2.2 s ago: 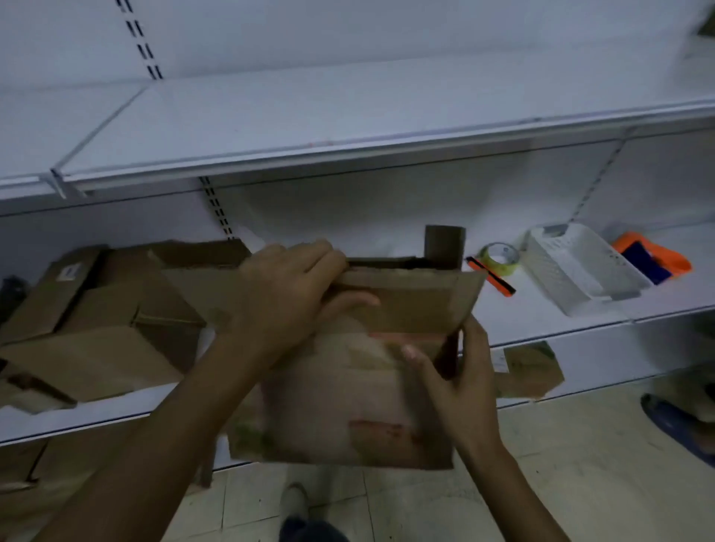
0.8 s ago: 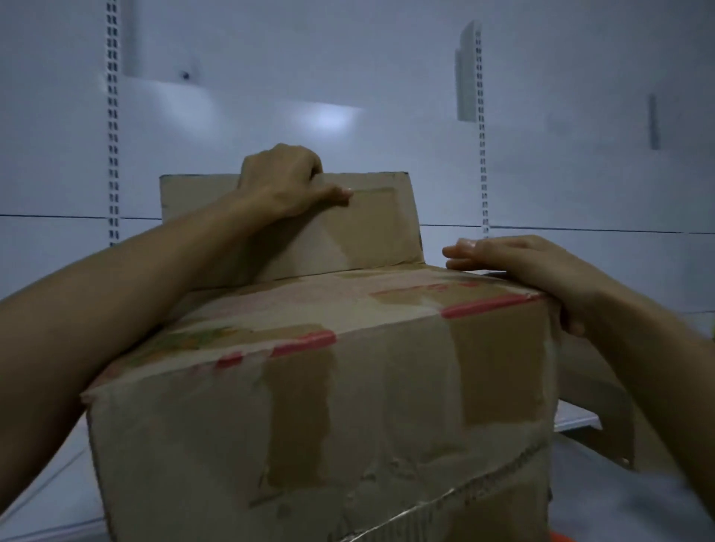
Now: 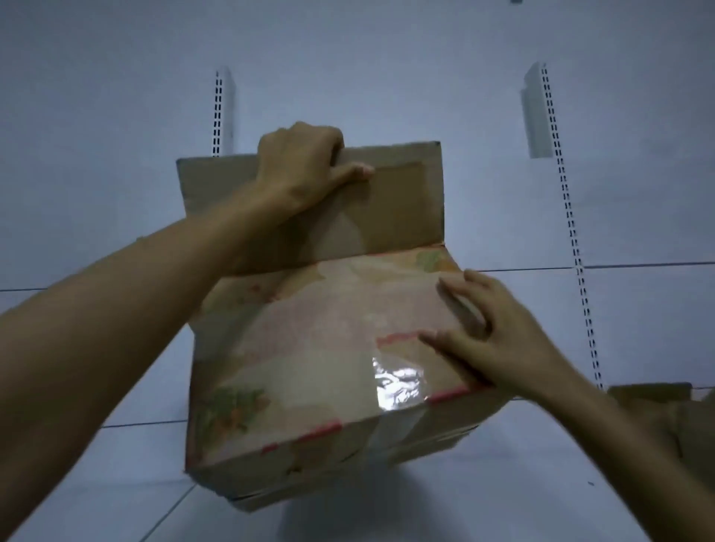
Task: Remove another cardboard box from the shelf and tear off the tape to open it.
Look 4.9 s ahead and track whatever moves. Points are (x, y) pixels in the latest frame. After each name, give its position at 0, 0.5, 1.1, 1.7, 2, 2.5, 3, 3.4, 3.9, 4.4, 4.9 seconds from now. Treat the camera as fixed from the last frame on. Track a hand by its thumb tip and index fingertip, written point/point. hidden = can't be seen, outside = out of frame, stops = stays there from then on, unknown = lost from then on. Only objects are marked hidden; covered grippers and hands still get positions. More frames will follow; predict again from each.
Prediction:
cardboard box with red sides: (333, 335) (331, 456) (329, 427) (349, 383) (352, 475) (346, 465) (354, 434) (371, 418) (412, 440) (419, 424) (419, 426)
strip of clear packing tape: (374, 453) hidden hidden (349, 473) (358, 489) (354, 470) (354, 452) (351, 441) (446, 473) (446, 473) (428, 462)
left hand: (376, 162)/(328, 158) (337, 363)/(335, 350) (280, 519)/(198, 468) (258, 397)/(239, 364) (273, 360)/(262, 361) (295, 371)/(291, 349) (308, 448)/(294, 400) (245, 514)/(204, 476) (187, 504)/(219, 475) (209, 475)/(224, 443) (214, 458)/(216, 459)
right hand: (424, 337)/(437, 279) (390, 461)/(406, 406) (356, 501)/(419, 441) (421, 364)/(429, 345) (391, 351)/(406, 363) (326, 335)/(349, 355) (338, 375)/(349, 344) (336, 389)/(358, 348) (209, 395)/(242, 353) (215, 391)/(243, 359) (215, 391)/(247, 359)

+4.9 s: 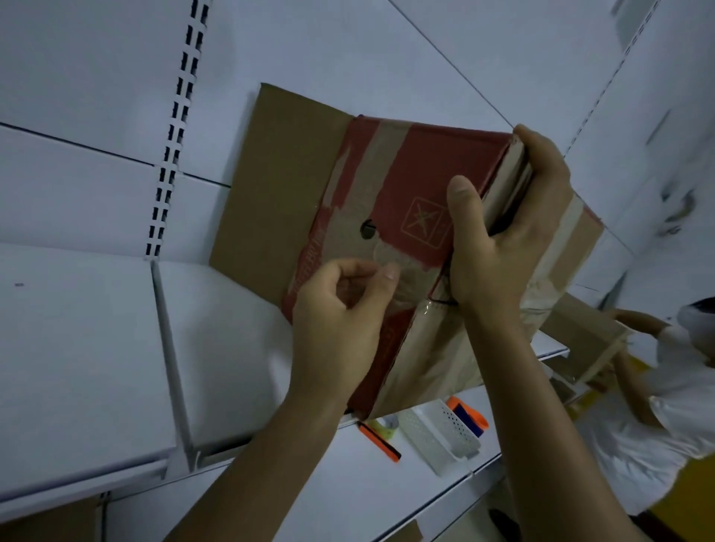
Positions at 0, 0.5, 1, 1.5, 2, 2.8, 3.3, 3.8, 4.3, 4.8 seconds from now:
cardboard box with red sides: (419, 257) (407, 242) (408, 234) (408, 234) (408, 234) (408, 234) (415, 251) (429, 253) (451, 271) (625, 321)
strip of clear packing tape: (408, 285) (404, 290) (393, 306) (401, 314) (394, 320) (416, 317) (463, 305) (463, 320) (486, 363) (544, 347)
left hand: (391, 268)/(383, 268) (408, 323)/(412, 338) (423, 380)/(411, 385) (465, 395)/(416, 340) (496, 426)/(431, 337) (432, 322)/(422, 333) (448, 328)/(467, 267) (434, 323)/(464, 269) (446, 349)/(440, 296) (663, 380)/(595, 348)
right hand: (462, 175)/(509, 142) (457, 176)/(508, 143) (544, 235)/(514, 201) (455, 352)/(471, 373) (488, 361)/(504, 383) (526, 347)/(548, 367) (548, 328)/(535, 330) (526, 371)/(516, 373) (508, 402)/(503, 410) (572, 333)/(565, 339)

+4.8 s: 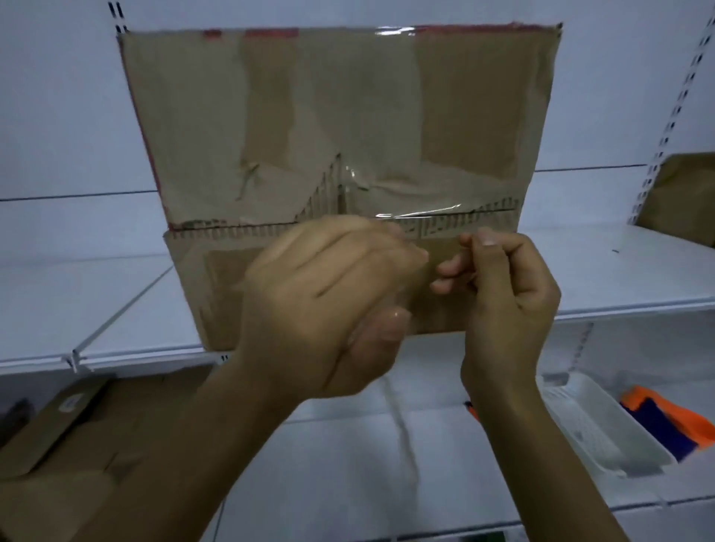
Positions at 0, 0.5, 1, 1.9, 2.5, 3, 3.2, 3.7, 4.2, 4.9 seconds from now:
cardboard box with red sides: (352, 184) (410, 189) (453, 185) (434, 174) (396, 190) (371, 194) (365, 197) (350, 179) (342, 190) (346, 196)
strip of clear packing tape: (391, 374) (391, 374) (391, 374) (375, 256) (364, 279) (320, 267) (361, 260) (385, 263) (325, 273) (335, 226)
left hand: (411, 268)/(419, 244) (546, 159)/(556, 78) (545, 105)/(523, 8) (540, 105)/(513, 17) (512, 175)/(497, 96) (481, 293)/(470, 238) (467, 324)/(455, 275) (484, 335)/(457, 283) (465, 362)/(465, 294) (323, 102)/(284, 17)
right hand: (487, 233)/(463, 246) (523, 197)/(515, 217) (474, 166)/(461, 139) (523, 259)/(528, 268) (509, 380)/(513, 379) (510, 201)/(494, 189) (547, 236)/(535, 232) (515, 358)/(522, 292) (315, 399)/(343, 308) (391, 247)/(404, 202)

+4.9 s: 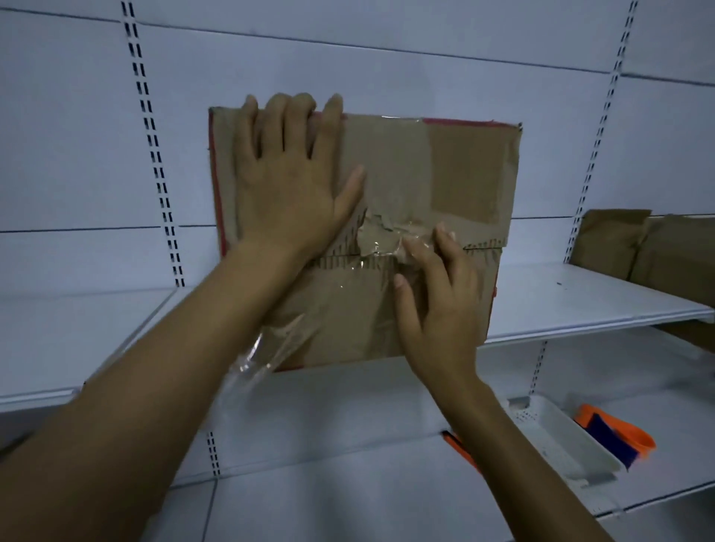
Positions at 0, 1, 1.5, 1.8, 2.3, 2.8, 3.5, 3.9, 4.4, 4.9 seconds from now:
cardboard box with red sides: (363, 235) (361, 241) (361, 244) (383, 202) (408, 90) (381, 192) (376, 140) (365, 140) (360, 141) (364, 151)
strip of clear packing tape: (363, 257) (368, 300) (368, 300) (368, 300) (368, 300) (368, 300) (368, 300) (368, 300) (368, 300) (359, 291)
left hand: (356, 163)/(326, 101) (355, 154)/(312, 106) (350, 151)/(316, 110) (406, 208)/(333, 121) (433, 139)/(368, 36) (367, 279)/(357, 262) (372, 105)/(365, 50) (367, 115)/(359, 61) (369, 120)/(358, 64) (368, 139)/(356, 84)
right hand: (402, 276)/(413, 240) (456, 230)/(455, 192) (342, 88)/(360, 128) (412, 231)/(398, 97) (435, 148)/outside (400, 267)/(400, 213) (443, 156)/(439, 118) (422, 145)/(415, 130) (418, 137)/(416, 134) (418, 160)/(418, 147)

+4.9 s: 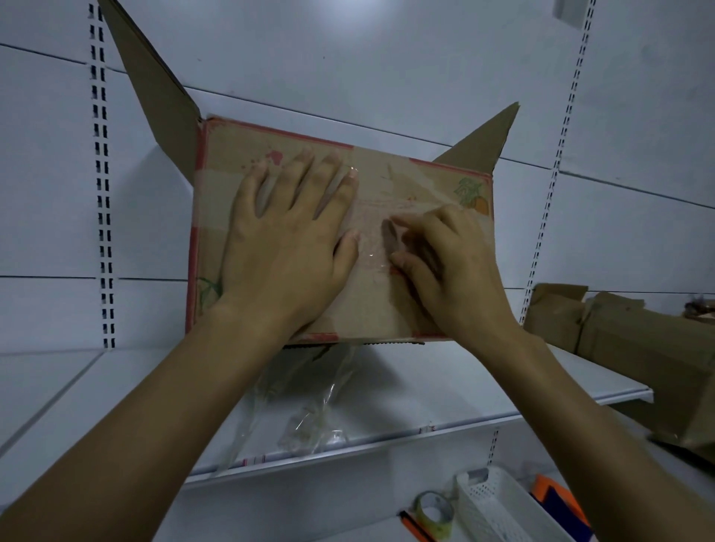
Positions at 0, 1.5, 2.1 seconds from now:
cardboard box with red sides: (344, 235) (346, 246) (354, 209)
strip of clear packing tape: (330, 386) (343, 414) (356, 420)
left hand: (350, 225)/(340, 168) (349, 238)/(343, 175) (374, 196)/(345, 193)
right hand: (398, 247)/(398, 234) (433, 492)/(444, 436) (472, 282)/(478, 225)

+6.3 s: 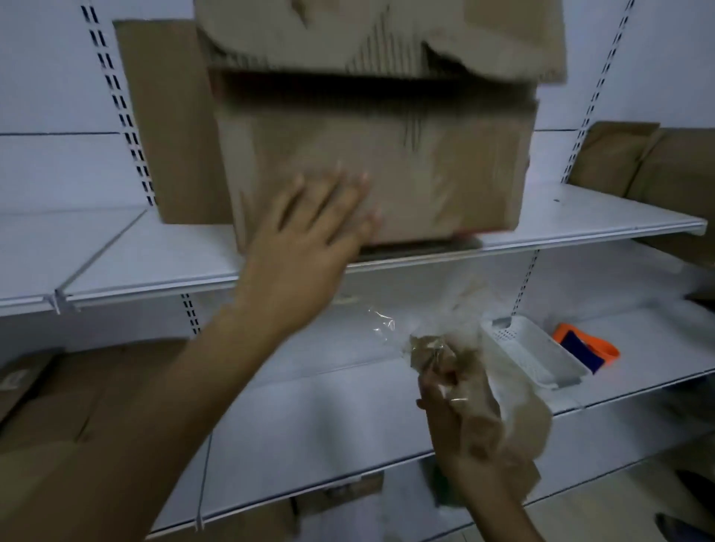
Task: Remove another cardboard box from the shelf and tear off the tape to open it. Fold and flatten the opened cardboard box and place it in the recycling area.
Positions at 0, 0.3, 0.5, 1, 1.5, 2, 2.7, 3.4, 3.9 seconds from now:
strip of clear packing tape: hidden (371, 378) (405, 411) (508, 433) (503, 408) (561, 363) (524, 370) (531, 364) (531, 364)

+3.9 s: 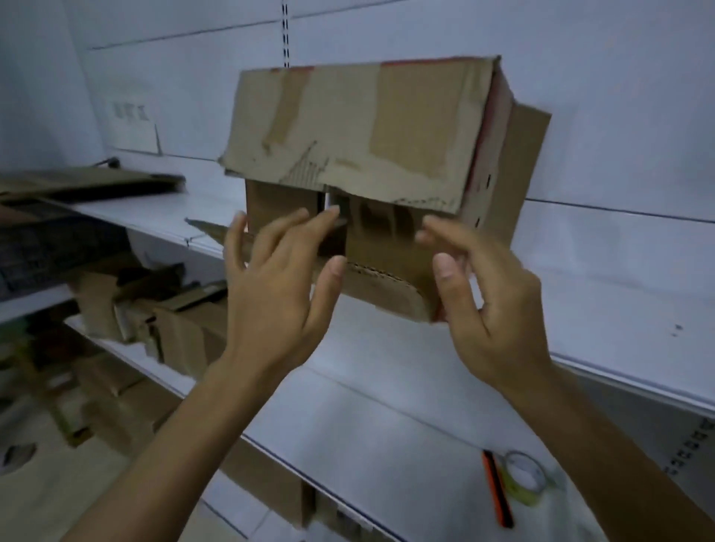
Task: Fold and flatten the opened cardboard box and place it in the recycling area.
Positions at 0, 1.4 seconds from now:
cardboard box with red sides: (374, 184) (394, 311)
left hand: (338, 249)/(335, 210) (258, 330)/(302, 305)
right hand: (444, 249)/(426, 220) (465, 370)/(494, 371)

